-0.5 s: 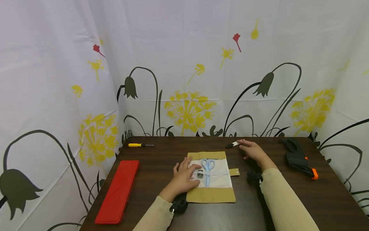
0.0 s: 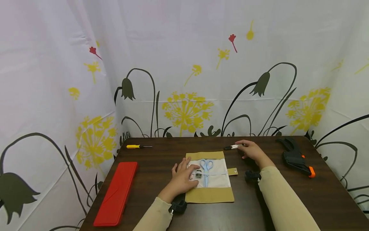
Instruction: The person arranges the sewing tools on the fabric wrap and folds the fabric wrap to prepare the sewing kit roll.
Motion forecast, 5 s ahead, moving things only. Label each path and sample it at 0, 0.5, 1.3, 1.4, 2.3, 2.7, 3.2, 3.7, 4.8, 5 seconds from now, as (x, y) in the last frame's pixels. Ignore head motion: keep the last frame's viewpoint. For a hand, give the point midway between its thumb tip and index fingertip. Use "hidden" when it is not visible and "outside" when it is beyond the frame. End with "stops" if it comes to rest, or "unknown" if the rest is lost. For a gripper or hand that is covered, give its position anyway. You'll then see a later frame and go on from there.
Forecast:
white and black thread snips: (234, 147) (239, 153) (242, 150) (242, 150) (252, 148) (241, 148) (226, 151) (220, 157) (218, 161) (217, 162)
right hand: (229, 145) (228, 149) (234, 143) (235, 143) (246, 141) (236, 141) (222, 144) (216, 149) (211, 153) (210, 154)

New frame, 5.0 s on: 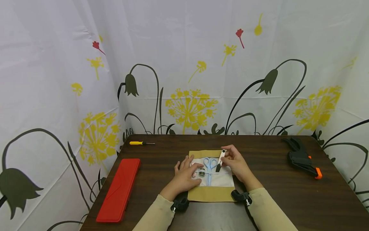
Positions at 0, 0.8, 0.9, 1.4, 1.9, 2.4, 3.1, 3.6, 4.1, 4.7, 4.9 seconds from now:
white and black thread snips: (221, 160) (219, 165) (219, 165) (219, 167) (218, 171) (217, 171) (217, 172) (217, 172) (216, 175) (217, 167) (218, 160)
tan fabric sewing kit wrap: (212, 176) (212, 176) (212, 176) (212, 176) (212, 176) (212, 176) (212, 176) (212, 176) (212, 176) (212, 169) (213, 165)
right hand: (214, 152) (213, 154) (213, 154) (214, 158) (212, 160) (211, 161) (212, 162) (212, 163) (204, 165) (194, 197) (203, 189)

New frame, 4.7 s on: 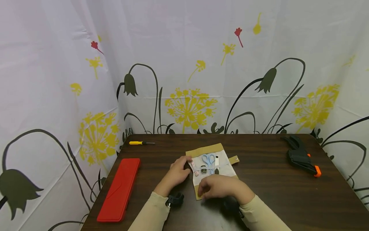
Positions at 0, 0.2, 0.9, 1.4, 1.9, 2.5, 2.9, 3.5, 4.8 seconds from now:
white and black thread snips: (217, 166) (218, 159) (211, 155) (211, 156) hidden hidden hidden hidden hidden
tan fabric sewing kit wrap: (212, 168) (212, 164) (210, 160) (209, 157) (209, 161) (210, 171) (210, 173) stops
left hand: (184, 164) (186, 168) (190, 178) (186, 169) (183, 164) (185, 165) (184, 167) (183, 163) (203, 173)
right hand: (194, 195) (203, 187) (220, 174) (221, 162) (221, 164) (221, 167) (220, 169) (219, 171) (203, 161)

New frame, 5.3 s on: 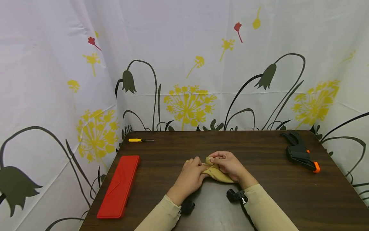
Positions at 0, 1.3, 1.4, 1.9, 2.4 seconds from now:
tan fabric sewing kit wrap: (212, 171) (213, 172) (212, 172) (210, 171) (209, 156)
right hand: (203, 158) (204, 170) (204, 170) (207, 170) (212, 165)

